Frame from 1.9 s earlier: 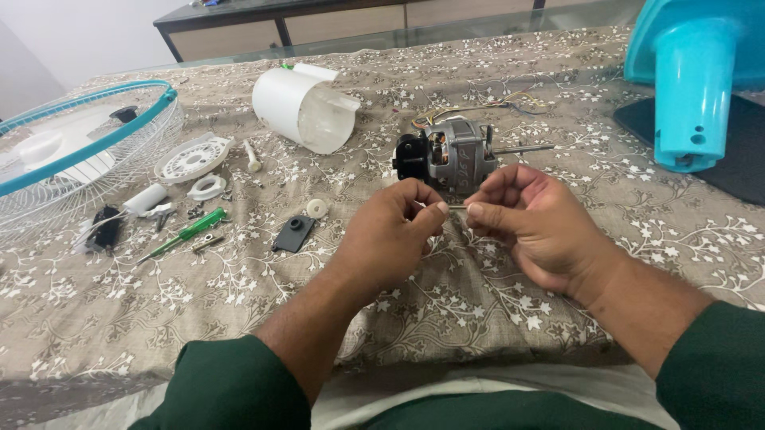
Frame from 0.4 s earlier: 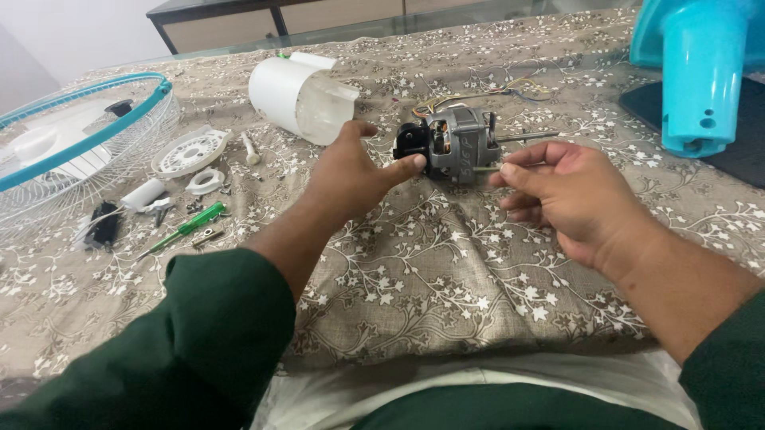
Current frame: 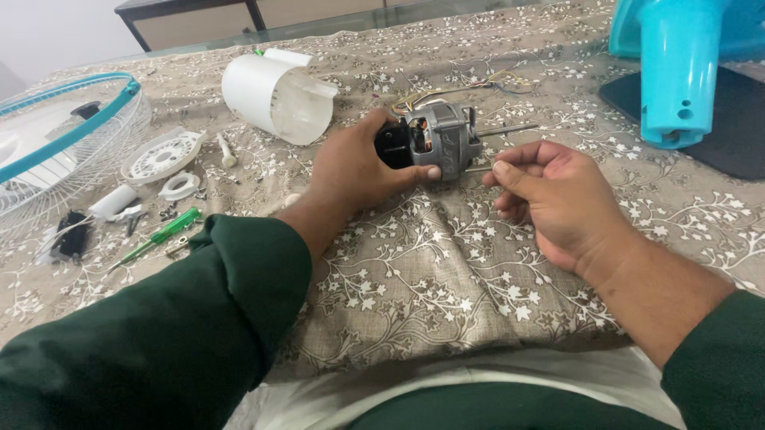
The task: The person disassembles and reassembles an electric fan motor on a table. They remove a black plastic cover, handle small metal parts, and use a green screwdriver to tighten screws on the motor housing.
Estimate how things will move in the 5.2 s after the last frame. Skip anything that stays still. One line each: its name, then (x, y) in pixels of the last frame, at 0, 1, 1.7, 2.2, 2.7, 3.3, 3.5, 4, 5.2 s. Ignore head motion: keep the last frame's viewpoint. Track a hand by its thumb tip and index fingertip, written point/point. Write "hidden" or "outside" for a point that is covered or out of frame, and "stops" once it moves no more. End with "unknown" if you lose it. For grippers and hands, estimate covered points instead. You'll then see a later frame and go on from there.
grey metal fan motor: (435, 141) (388, 87) (401, 97) (405, 101) (424, 126) (427, 134) (426, 134) (424, 139) (423, 142)
long metal screw: (480, 168) (441, 79) (450, 96) (449, 103) hidden hidden hidden hidden hidden
left hand: (435, 178)/(394, 135) (390, 104)/(364, 130) (404, 115)/(369, 131) (406, 118)/(371, 134) (430, 150)/(375, 147) (435, 168)/(379, 151) (434, 167)/(376, 147) (425, 174)/(370, 136) (392, 183)/(345, 137)
right hand: (503, 167)/(502, 162) (456, 64)/(462, 66) (459, 83)/(467, 84) (455, 92)/(460, 91) (463, 144)/(458, 143) (466, 162)/(465, 157) (466, 168)/(463, 163) (461, 165)/(459, 166) (459, 175)/(456, 176)

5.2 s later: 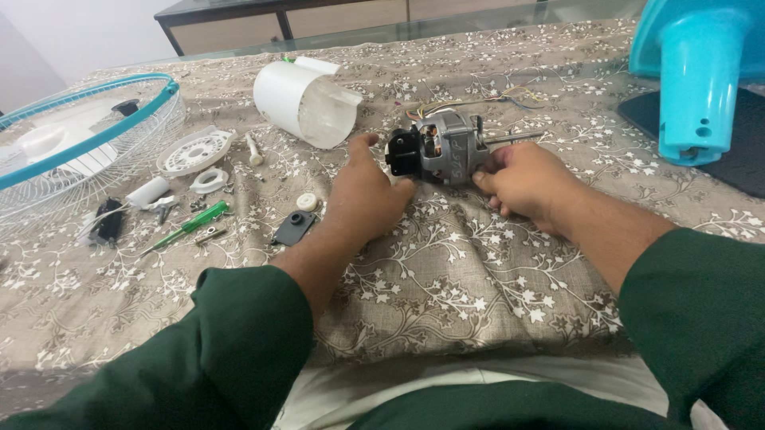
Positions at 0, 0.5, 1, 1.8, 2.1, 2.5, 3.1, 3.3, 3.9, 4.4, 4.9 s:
green screwdriver: (190, 227) (190, 227) (185, 224) (175, 220) (259, 186) (458, 172) (525, 153) (536, 156) (520, 171) (508, 173) (511, 175)
left hand: (410, 185)/(367, 140) (307, 172)/(310, 158) (235, 220)/(229, 209) (163, 233)/(161, 232) (240, 196)/(242, 202) (442, 168)/(441, 164) (469, 207)/(473, 101) (463, 201)/(447, 118) (458, 183)/(436, 103) stops
right hand: (475, 180)/(473, 182) (483, 174)/(484, 171) (500, 164)/(506, 155) (503, 160)/(508, 155) (507, 139)/(513, 145) (457, 197)/(465, 158) (537, 172)/(540, 154) (539, 172)/(534, 153) (518, 182)/(520, 165) (510, 182)/(512, 168) (515, 181)/(516, 171)

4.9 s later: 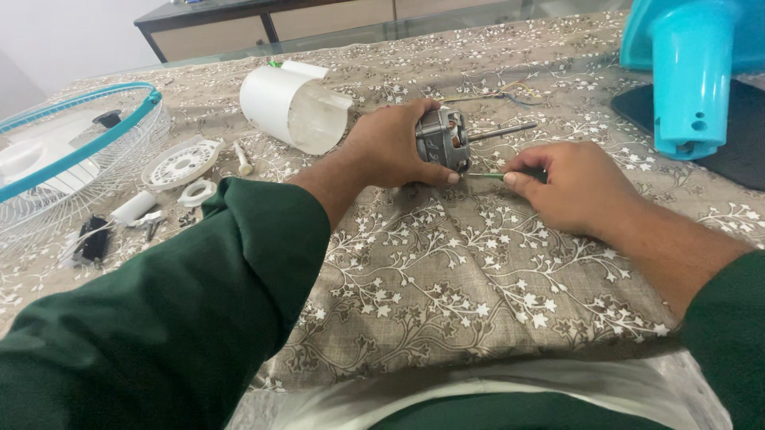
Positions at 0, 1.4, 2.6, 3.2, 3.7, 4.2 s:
left hand: (451, 188)/(426, 105) (454, 189)/(428, 104) (454, 190)/(426, 103) (449, 194)/(432, 103) (434, 198)/(432, 110) (435, 198)/(431, 109)

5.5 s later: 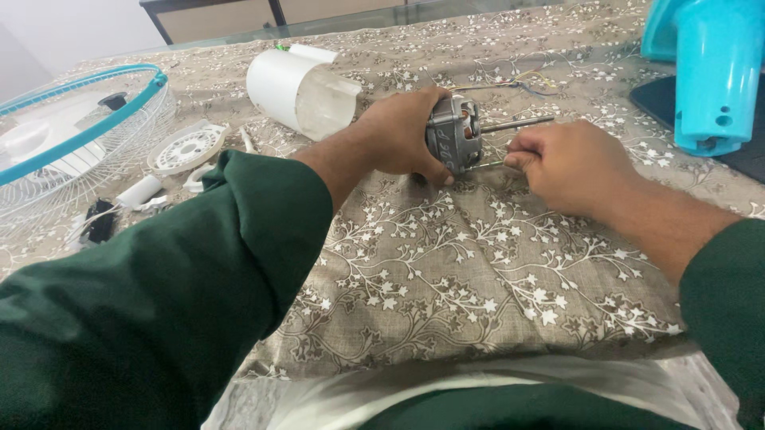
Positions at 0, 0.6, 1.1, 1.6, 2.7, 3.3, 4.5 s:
right hand: (509, 158)/(514, 156) (510, 171)/(515, 161) (506, 183)/(516, 165) (506, 168)/(515, 171) (514, 181)/(525, 169) (504, 163)/(513, 169) (508, 167)/(518, 156)

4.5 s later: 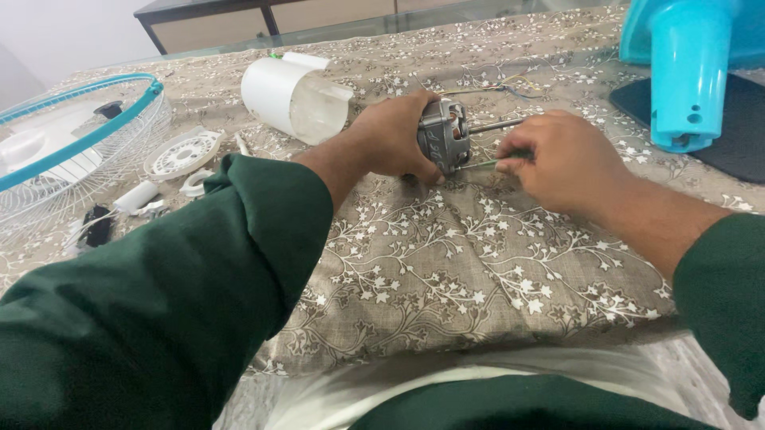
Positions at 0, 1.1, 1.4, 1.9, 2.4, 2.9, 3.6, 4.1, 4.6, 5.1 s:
right hand: (496, 167)/(505, 156) (497, 162)/(503, 163) (492, 186)/(498, 160) (499, 164)/(507, 168) (500, 177)/(507, 167) (493, 170)/(500, 166) (499, 162)/(510, 168) (499, 166)/(504, 163) (486, 173)/(506, 164) (495, 164)/(497, 158)

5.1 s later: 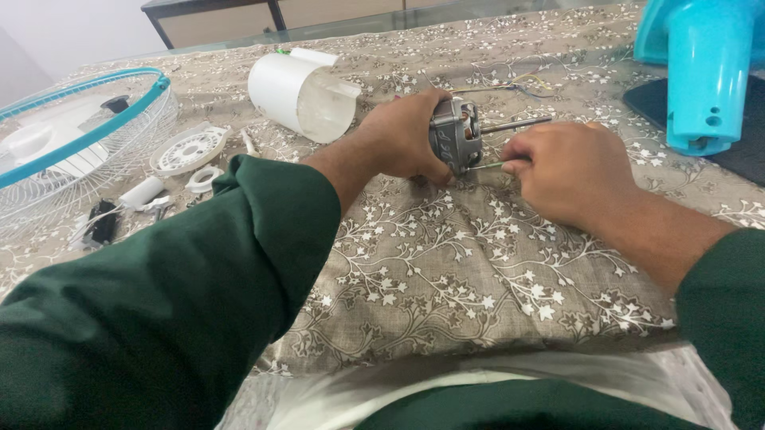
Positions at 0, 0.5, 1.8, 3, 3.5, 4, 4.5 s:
right hand: (506, 164)/(508, 157) (498, 169)/(504, 187) (509, 168)/(518, 160) (509, 161)/(518, 169) (511, 176)/(518, 162) (506, 176)/(517, 172) (511, 170)/(515, 162)

